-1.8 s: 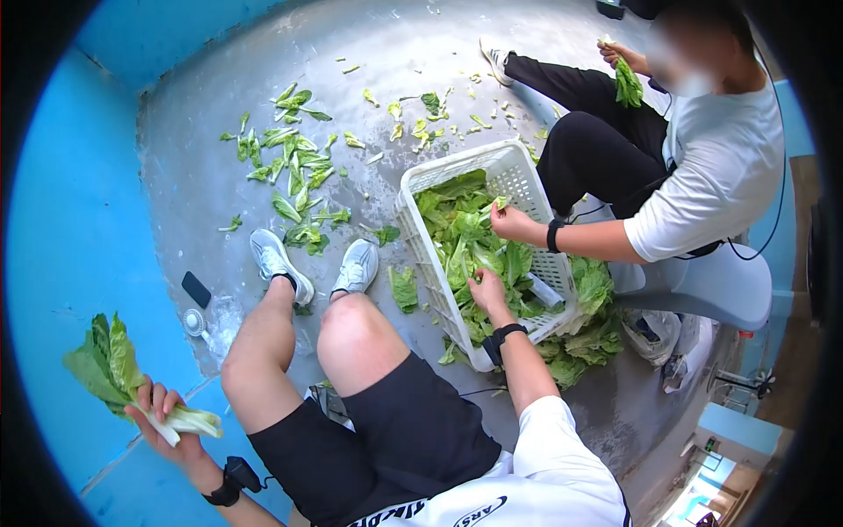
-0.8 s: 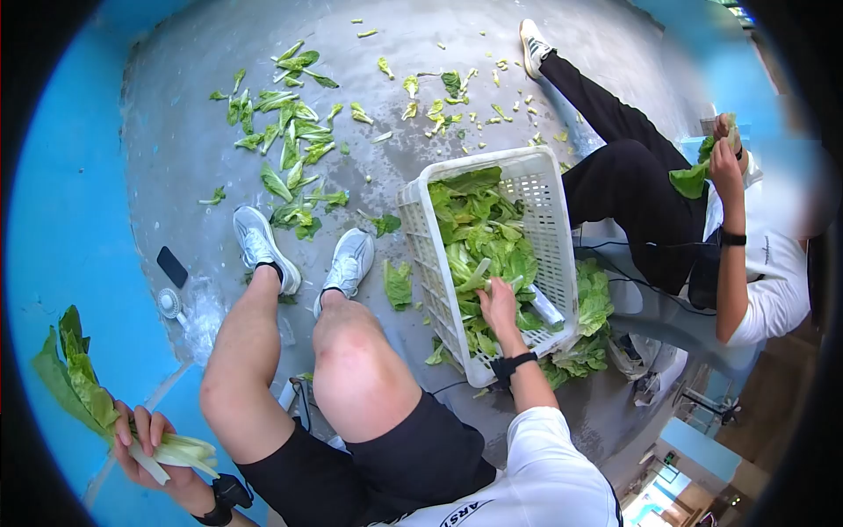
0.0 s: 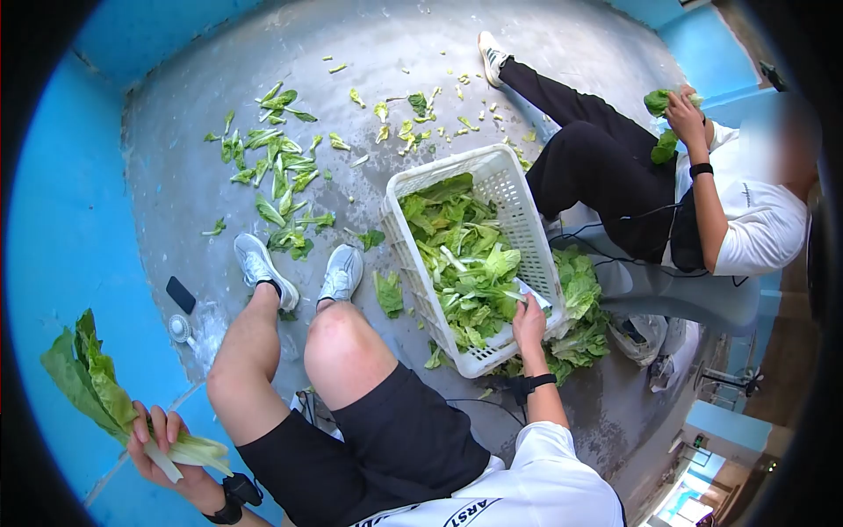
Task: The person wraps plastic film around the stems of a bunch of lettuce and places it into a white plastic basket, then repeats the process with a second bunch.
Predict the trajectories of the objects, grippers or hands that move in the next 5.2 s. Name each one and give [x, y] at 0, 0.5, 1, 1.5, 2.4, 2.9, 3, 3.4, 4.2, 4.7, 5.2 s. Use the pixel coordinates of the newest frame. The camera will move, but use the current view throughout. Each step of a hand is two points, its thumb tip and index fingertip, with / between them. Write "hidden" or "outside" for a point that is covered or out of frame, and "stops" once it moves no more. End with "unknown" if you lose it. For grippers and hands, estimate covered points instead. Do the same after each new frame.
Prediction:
bunch of green lettuce: [112, 402] [111, 389] [114, 368] [121, 372] [131, 430] [152, 438] [153, 439] [158, 433] [252, 346] [252, 337] [276, 345]
loose lettuce leaves: hidden hidden hidden hidden [522, 288] [500, 279] [495, 276] [489, 292] [407, 272] hidden hidden
left hand: [132, 434]/[132, 414] [130, 422]/[130, 399] [129, 402]/[124, 367] [137, 409]/[127, 358] [160, 456]/[144, 405] [176, 464]/[165, 423] [179, 465]/[168, 425] [181, 450]/[175, 413] [314, 351]/[314, 346] [328, 365]/[340, 325] [348, 389]/[355, 378]
right hand: [517, 304]/[525, 294] [458, 262]/[465, 255] [461, 275]/[463, 265] [478, 273]/[490, 269] [529, 291]/[530, 288] [490, 298]/[498, 288] [482, 300]/[494, 290] [475, 310]/[471, 300] [444, 339]/[420, 326] [321, 383]/[325, 319] [389, 422]/[367, 331]

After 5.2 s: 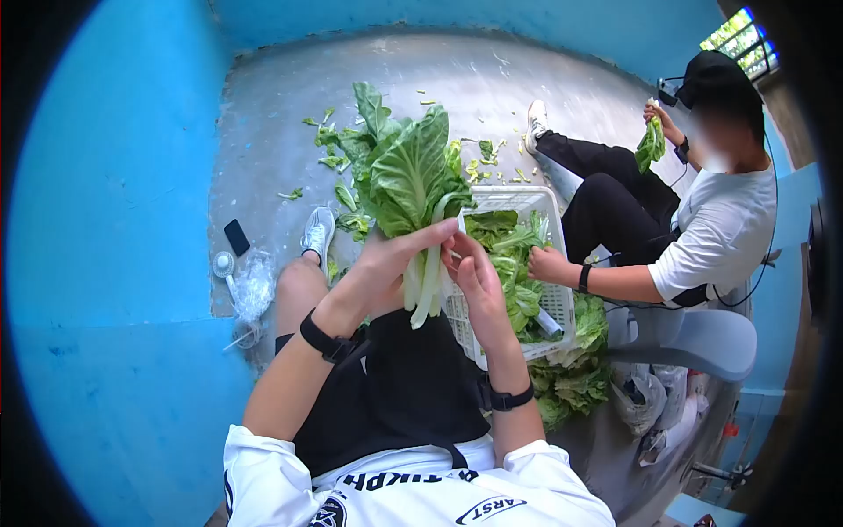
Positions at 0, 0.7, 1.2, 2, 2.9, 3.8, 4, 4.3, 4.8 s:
bunch of green lettuce: [408, 198] [387, 194] [406, 206] [271, 155] [287, 162] [272, 168] [277, 165] [285, 161] [284, 160]
left hand: [451, 223]/[451, 228] [415, 220]/[429, 227] [429, 246]/[442, 234] [279, 181]/[278, 171] [297, 182]/[287, 183] [283, 194]/[275, 192] [285, 188]/[279, 184] [294, 187]/[287, 185] [292, 193]/[286, 188]
right hand: [465, 261]/[450, 232] [433, 303]/[447, 250] [460, 309]/[455, 272] [498, 282]/[504, 274] [498, 279]/[494, 272] [488, 261]/[504, 259] [492, 256]/[502, 255] [500, 266]/[513, 265] [521, 239]/[534, 231]

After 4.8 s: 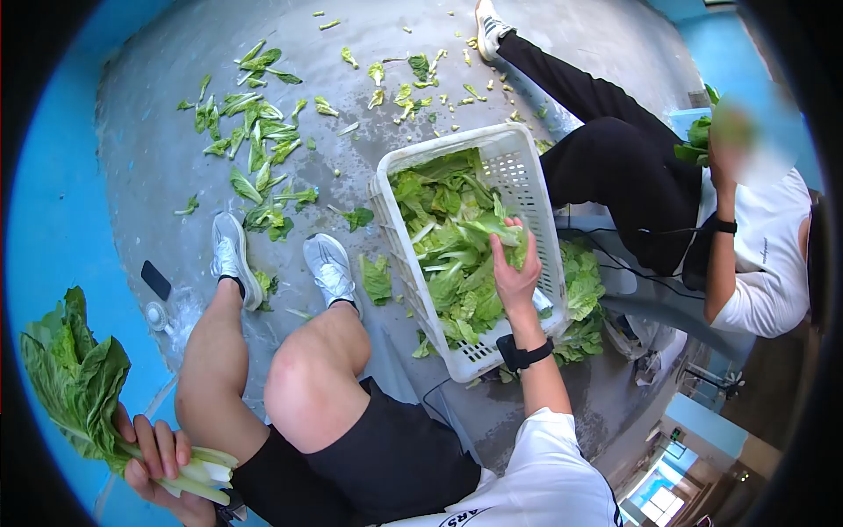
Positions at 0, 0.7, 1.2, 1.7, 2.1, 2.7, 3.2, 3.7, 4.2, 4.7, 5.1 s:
bunch of green lettuce: [95, 402] [98, 419] [99, 400] [105, 397] [97, 412] [147, 480] [183, 510] [182, 493] [175, 492] [189, 474] [238, 405]
broad lettuce leaves: hidden [463, 275] [459, 274] [456, 270] [474, 271] [504, 266] [463, 270] [460, 265] [467, 268] [523, 266] [546, 268]
left hand: [137, 461]/[126, 430] [147, 476]/[130, 435] [145, 458]/[135, 430] [149, 456]/[136, 422] [148, 474]/[134, 441] [180, 507]/[167, 480] outside/[224, 506] [231, 521]/[222, 496] [210, 522]/[215, 511] [232, 489]/[233, 464] [378, 439]/[344, 382]
right hand: [496, 239]/[515, 223] [471, 273]/[483, 262] [472, 262]/[482, 258] [460, 258]/[474, 254] [478, 278]/[493, 269] [526, 285]/[514, 285] [472, 306]/[489, 295] [438, 305]/[452, 303] [455, 301]/[453, 304] [499, 303]/[499, 309] [488, 376]/[455, 359]

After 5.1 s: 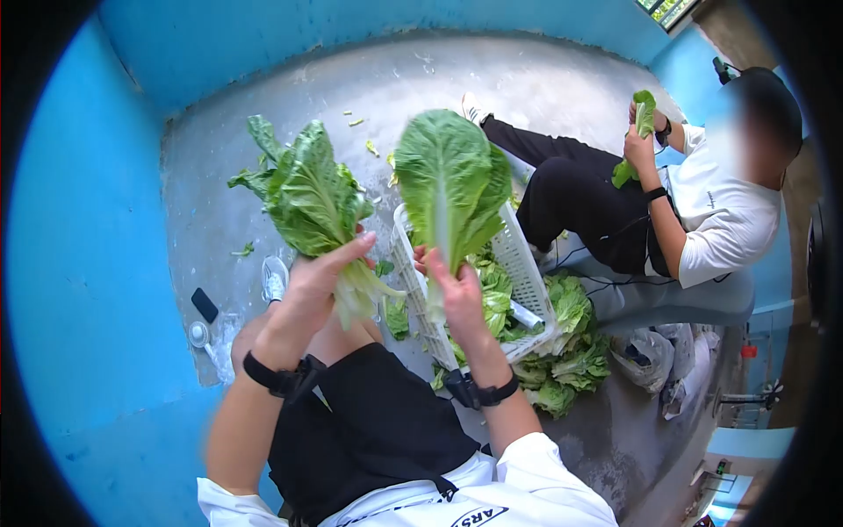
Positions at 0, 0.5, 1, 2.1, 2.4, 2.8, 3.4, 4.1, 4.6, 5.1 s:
bunch of green lettuce: [319, 217] [338, 213] [268, 214] [366, 178] [361, 176] [366, 193] [367, 216] [355, 220] [372, 207] [346, 200]
left hand: [371, 237]/[362, 228] [374, 269]/[378, 230] [319, 260]/[332, 242] [348, 277]/[326, 256] [335, 272]/[308, 235] [336, 290]/[305, 239] [314, 278]/[308, 272] [316, 297]/[307, 298] [324, 303]/[298, 274] [275, 316]/[265, 286]
right hand: [434, 251]/[420, 256] [347, 295]/[385, 221] [367, 239]/[350, 228] [318, 220]/[322, 204] [304, 227]/[314, 209] [317, 217]/[319, 207] [332, 207]/[334, 205] [339, 210]/[331, 214] [331, 227]/[335, 214] [313, 241]/[324, 222]

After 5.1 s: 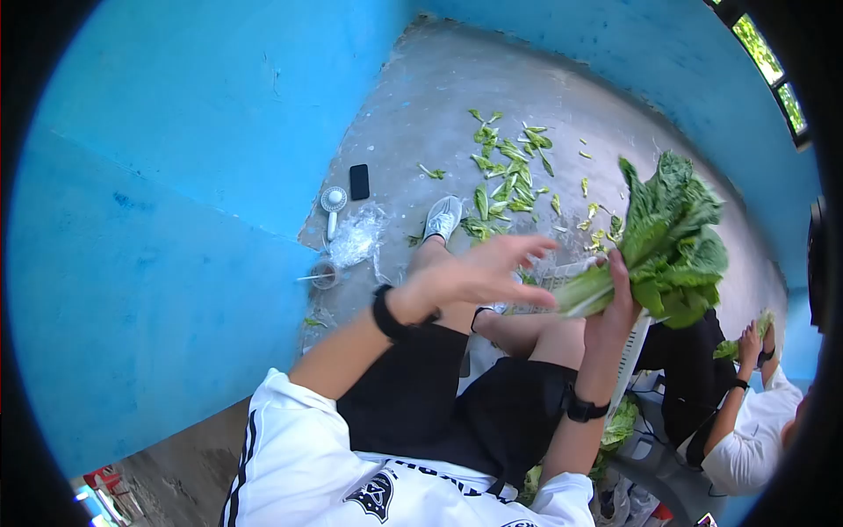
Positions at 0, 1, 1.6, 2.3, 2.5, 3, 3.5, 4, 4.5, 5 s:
bunch of green lettuce: [652, 257] [665, 263] [672, 258] [694, 269] [665, 279] [688, 312] [711, 337] [694, 344] [694, 348] [679, 331]
clear plastic film: hidden [371, 229] [384, 175] [382, 133] [460, 176] [581, 275] [598, 297] [592, 336] [558, 342] [544, 369]
left hand: [549, 283]/[547, 251] [371, 211]/[368, 207] [354, 188]/[355, 180] [372, 157]/[368, 122] [463, 217]/[466, 133] [532, 288]/[570, 193] [525, 332]/[560, 271] [513, 387]/[577, 286] [472, 372]/[504, 335] [533, 388]/[541, 371]
right hand: [614, 259]/[617, 249] [646, 273]/[649, 272] [640, 269]/[645, 267] [647, 304]/[650, 290] [609, 337]/[609, 300] [629, 317]/[626, 308] [687, 335]/[682, 323] [699, 329]/[689, 327] [713, 336]/[702, 333] [671, 335]/[662, 331]

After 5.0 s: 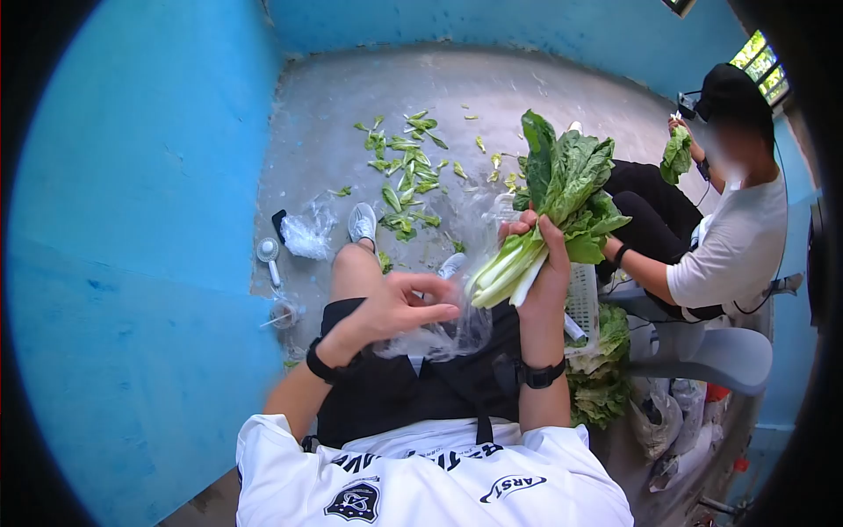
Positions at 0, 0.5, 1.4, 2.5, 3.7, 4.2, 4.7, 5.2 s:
bunch of green lettuce: [553, 211] [605, 237] [554, 193] [583, 178] [525, 175] [526, 186] [543, 193] [525, 185]
clear plastic film: [450, 290] [314, 234] [293, 250] [480, 182] [463, 197] [450, 196] [468, 205] [460, 227]
left hand: [454, 310]/[457, 296] [300, 215]/[299, 212] [271, 229]/[282, 244] [443, 194]/[435, 193] [459, 212]/[466, 199] [430, 205]/[427, 191] [425, 204]/[426, 205] [472, 242]/[476, 213]
right hand: [547, 218]/[537, 219] [579, 257]/[572, 246] [535, 236]/[539, 219] [538, 204]/[536, 194] [489, 222]/[489, 203] [493, 215]/[486, 201] [524, 204]/[513, 202] [494, 228]/[497, 213]

